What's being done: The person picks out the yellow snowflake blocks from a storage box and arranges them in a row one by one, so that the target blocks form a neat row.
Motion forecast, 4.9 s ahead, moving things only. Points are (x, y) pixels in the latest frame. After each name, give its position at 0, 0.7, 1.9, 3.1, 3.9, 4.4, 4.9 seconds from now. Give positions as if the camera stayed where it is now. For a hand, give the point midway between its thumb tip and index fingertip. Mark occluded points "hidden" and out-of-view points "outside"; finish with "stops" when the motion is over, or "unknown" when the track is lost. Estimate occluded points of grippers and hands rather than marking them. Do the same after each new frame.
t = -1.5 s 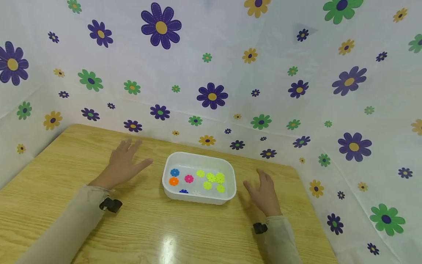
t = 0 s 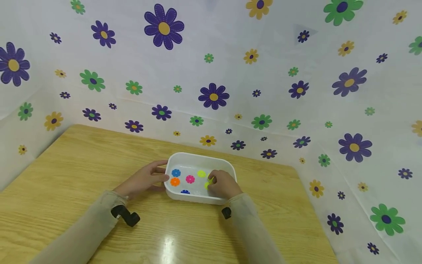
yellow snowflake block: (208, 185) (204, 186) (203, 181) (240, 191) stops
right hand: (210, 182) (204, 185) (206, 177) (243, 188) (242, 185) (244, 183) (236, 168)

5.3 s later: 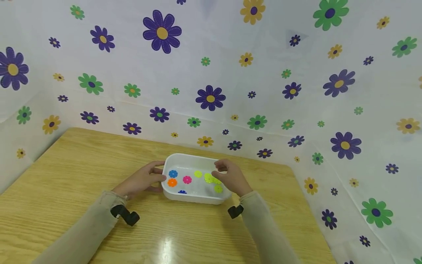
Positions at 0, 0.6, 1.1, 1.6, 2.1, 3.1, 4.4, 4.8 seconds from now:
yellow snowflake block: (209, 177) (209, 177) (203, 181) (200, 182) (199, 180) (242, 177) (243, 188) (242, 189)
right hand: (215, 168) (207, 175) (205, 180) (202, 180) (202, 176) (244, 173) (245, 185) (245, 185)

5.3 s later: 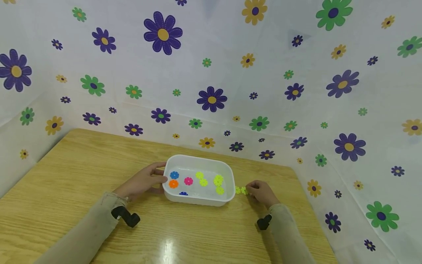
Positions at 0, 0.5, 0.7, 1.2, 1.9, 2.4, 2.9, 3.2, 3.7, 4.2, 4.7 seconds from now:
yellow snowflake block: (203, 182) (203, 182) (203, 182) (203, 182) (203, 180) (202, 182) (200, 185) (200, 184) (209, 174) (240, 175) (255, 190)
right hand: (247, 186) (245, 177) (234, 171) (208, 174) (204, 180) (202, 182) (202, 180) (202, 179) (212, 171) (242, 171) (257, 185)

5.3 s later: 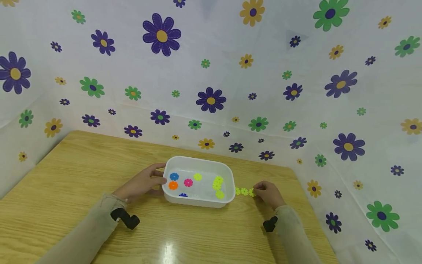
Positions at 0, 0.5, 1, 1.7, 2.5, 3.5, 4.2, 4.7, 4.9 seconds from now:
yellow snowflake block: (198, 177) (198, 177) (198, 177) (198, 177) (198, 179) (200, 187) (210, 183) (235, 180) (246, 181)
right hand: (253, 188) (254, 189) (253, 185) (219, 173) (199, 178) (202, 183) (212, 179) (237, 176) (247, 178)

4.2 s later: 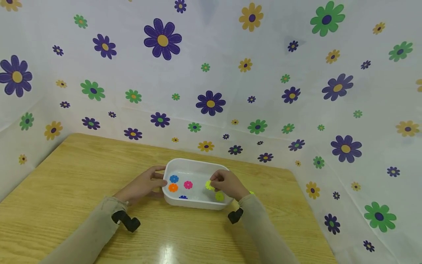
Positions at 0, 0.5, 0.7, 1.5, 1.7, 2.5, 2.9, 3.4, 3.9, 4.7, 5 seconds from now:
yellow snowflake block: (210, 185) (235, 182) (245, 183) (260, 195) stops
yellow snowflake block: (217, 188) (217, 188) (217, 188) (217, 188) (217, 188) (217, 188) (217, 188) (217, 188) (213, 187) (208, 185) (201, 189)
right hand: (212, 181) (237, 178) (247, 179) (261, 191) (261, 191) (259, 188) (243, 174) (215, 173) (209, 184) (206, 182) (201, 186)

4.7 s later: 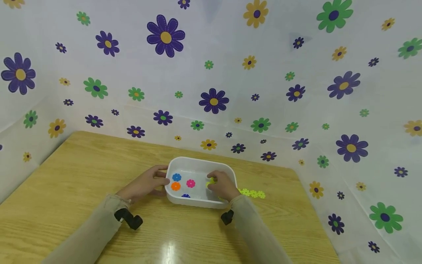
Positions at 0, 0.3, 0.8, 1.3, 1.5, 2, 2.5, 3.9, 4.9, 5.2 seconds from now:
yellow snowflake block: (210, 183) (204, 187) (201, 189) (201, 189) (201, 187) (212, 176) (255, 180) (267, 195) stops
right hand: (208, 181) (203, 184) (202, 187) (202, 184) (202, 183) (214, 173) (256, 176) (267, 192) (240, 175) (218, 176)

